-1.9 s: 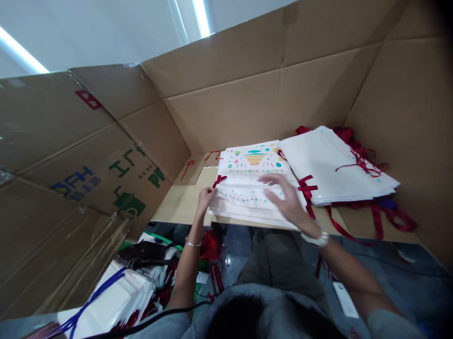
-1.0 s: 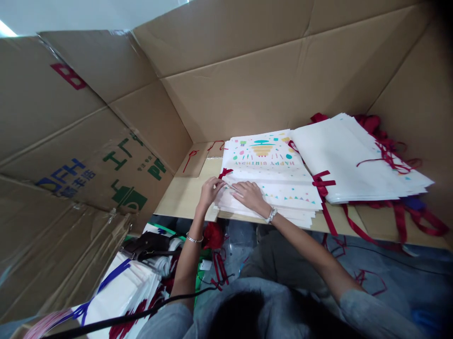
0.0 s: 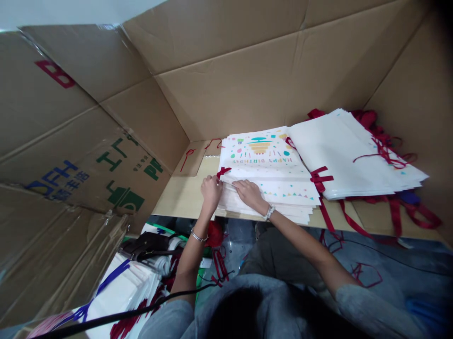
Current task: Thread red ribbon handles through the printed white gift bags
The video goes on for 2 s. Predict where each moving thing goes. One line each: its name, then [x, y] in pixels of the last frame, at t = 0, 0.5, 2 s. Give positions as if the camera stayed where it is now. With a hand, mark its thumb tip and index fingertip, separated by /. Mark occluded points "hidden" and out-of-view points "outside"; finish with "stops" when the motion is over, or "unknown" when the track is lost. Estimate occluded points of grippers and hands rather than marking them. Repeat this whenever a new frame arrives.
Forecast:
left hand: [220, 181]/[220, 184] [220, 185]/[216, 190] [221, 189]/[216, 193]

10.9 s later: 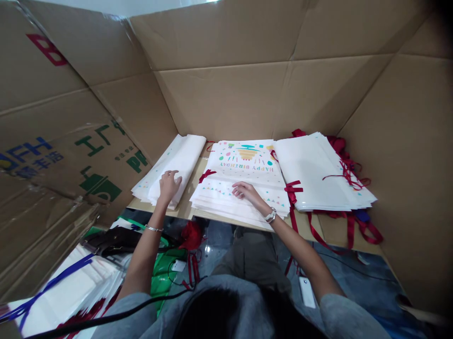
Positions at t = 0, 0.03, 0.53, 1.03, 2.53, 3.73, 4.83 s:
left hand: [181, 178]/[179, 173] [182, 177]/[181, 173] [207, 187]/[200, 188] [205, 177]/[201, 183] [201, 178]/[202, 183] [203, 181]/[202, 186] [204, 185]/[198, 191]
right hand: [235, 187]/[233, 187] [235, 188]/[233, 188] [233, 194]/[229, 195] [220, 193]/[220, 186] [219, 189]/[217, 187] stops

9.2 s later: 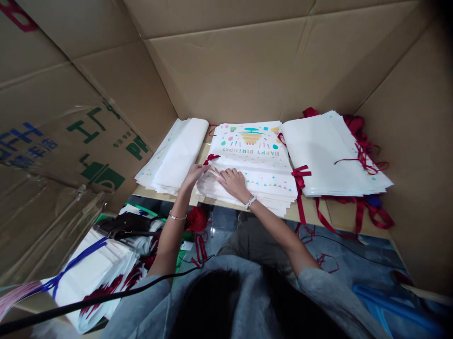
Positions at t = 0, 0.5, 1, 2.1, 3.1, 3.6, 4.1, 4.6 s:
left hand: [210, 166]/[204, 173] [206, 174]/[201, 181] [208, 171]/[201, 177] [207, 172]/[203, 176] [208, 177]/[200, 180] [208, 173]/[203, 177] stops

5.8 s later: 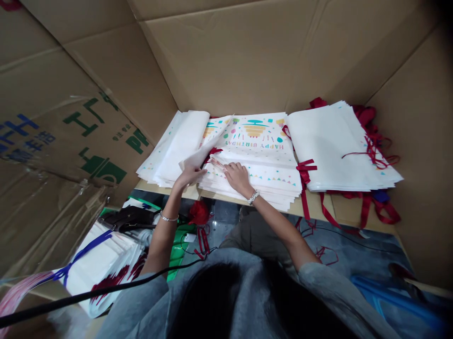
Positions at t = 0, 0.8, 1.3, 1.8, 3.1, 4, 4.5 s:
right hand: [224, 171]/[224, 168] [225, 171]/[224, 168] [224, 171]/[224, 168] [225, 172]/[224, 168] [219, 177]/[223, 169] [224, 173]/[223, 169] [218, 179]/[223, 170]

